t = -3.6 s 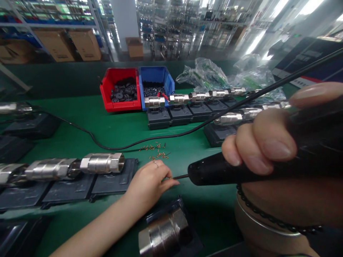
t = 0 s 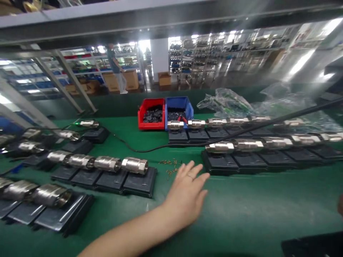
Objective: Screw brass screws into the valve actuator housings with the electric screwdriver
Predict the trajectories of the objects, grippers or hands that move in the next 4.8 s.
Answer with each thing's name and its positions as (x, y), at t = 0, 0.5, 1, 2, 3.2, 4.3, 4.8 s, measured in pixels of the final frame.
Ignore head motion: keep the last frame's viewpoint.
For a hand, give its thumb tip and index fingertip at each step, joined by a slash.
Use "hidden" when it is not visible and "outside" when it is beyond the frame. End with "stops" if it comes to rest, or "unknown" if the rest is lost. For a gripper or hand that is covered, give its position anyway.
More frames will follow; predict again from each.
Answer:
black electric screwdriver: hidden (231, 141) (231, 143) (148, 155) (126, 156) hidden hidden
steel valve with black actuator housing: (137, 176) (155, 195) (168, 222) (168, 222) (178, 226) (158, 220) (158, 220)
left hand: (199, 187)/(203, 170) (156, 189)/(160, 176) (157, 183)/(161, 181) (147, 207)/(150, 187) outside/(157, 199) (138, 210)/(138, 199) (146, 229)/(145, 220)

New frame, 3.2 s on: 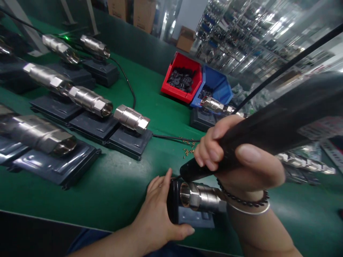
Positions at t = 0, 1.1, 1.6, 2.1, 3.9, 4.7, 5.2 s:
black electric screwdriver: (268, 130) hidden hidden hidden (321, 147) hidden hidden
steel valve with black actuator housing: (197, 203) (204, 205) (204, 205) (190, 193) (192, 202) (199, 199) (199, 199)
left hand: (185, 230)/(169, 171) (181, 190)/(178, 176) (199, 217)/(196, 206) (172, 215)/(183, 177) (170, 225)/(184, 180) (196, 209)/(190, 189) (188, 235)/(185, 201)

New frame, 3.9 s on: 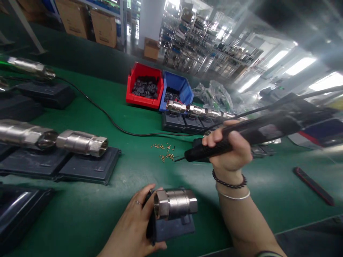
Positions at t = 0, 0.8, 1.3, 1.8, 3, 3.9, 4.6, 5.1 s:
black electric screwdriver: (247, 134) hidden hidden hidden (276, 154) (249, 133) (235, 151) (248, 157)
steel valve with black actuator housing: (174, 213) (175, 209) (175, 209) (177, 200) (170, 219) (172, 213) stops
left hand: (158, 247)/(161, 191) (160, 229)/(153, 207) outside/(154, 220) (164, 241)/(163, 189) (148, 256)/(159, 197) (150, 173)/(152, 171) (160, 179)/(162, 178) (149, 183)/(156, 169)

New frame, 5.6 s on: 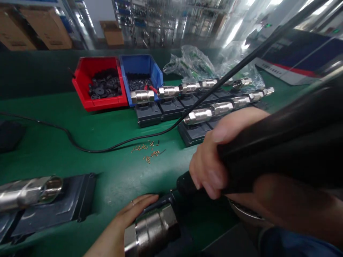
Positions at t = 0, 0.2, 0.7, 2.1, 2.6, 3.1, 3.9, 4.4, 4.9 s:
black electric screwdriver: hidden hidden hidden hidden (293, 133) (198, 115) hidden hidden hidden
steel valve with black actuator housing: (155, 230) (154, 230) (155, 228) (266, 136) stops
steel valve with black actuator housing: (43, 201) (43, 201) (43, 201) (43, 201) (41, 202) (140, 235) (157, 233) stops

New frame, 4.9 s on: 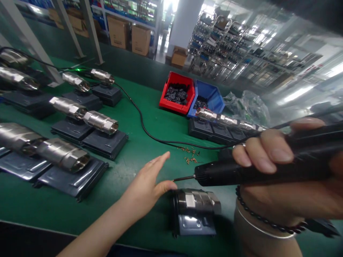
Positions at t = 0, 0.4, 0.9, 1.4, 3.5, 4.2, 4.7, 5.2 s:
black electric screwdriver: (279, 158) (246, 153) (237, 140) (230, 135) hidden hidden outside outside
steel valve with black actuator housing: (196, 210) (196, 210) (196, 210) (196, 209) (197, 203) (194, 201) (193, 202) (205, 203)
left hand: (172, 182)/(168, 155) (190, 241)/(169, 180) (189, 243)/(170, 179) (188, 239)/(171, 179) (174, 227)/(177, 190) (179, 225)/(183, 188) (174, 228)/(181, 184) (185, 217)/(185, 174)

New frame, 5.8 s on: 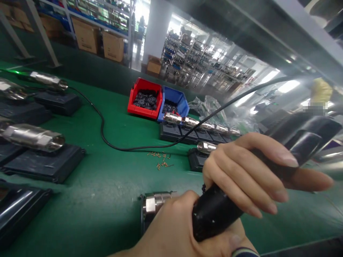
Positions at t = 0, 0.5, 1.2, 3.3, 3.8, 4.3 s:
black electric screwdriver: (260, 175) (260, 169) (206, 133) (259, 152) (260, 147) (214, 146)
steel valve with black actuator housing: (154, 208) (154, 208) (154, 208) (155, 218) (156, 218) (161, 217)
left hand: (235, 240)/(205, 229) (165, 226)/(156, 178) (130, 189)/(131, 186) (144, 239)/(152, 199) (145, 233)/(144, 192) (145, 250)/(146, 197)
right hand: (332, 185)/(287, 169) (329, 155)/(308, 143) (190, 132)/(189, 128) (204, 166)/(214, 170) (231, 146)/(227, 136) (196, 144)/(198, 136)

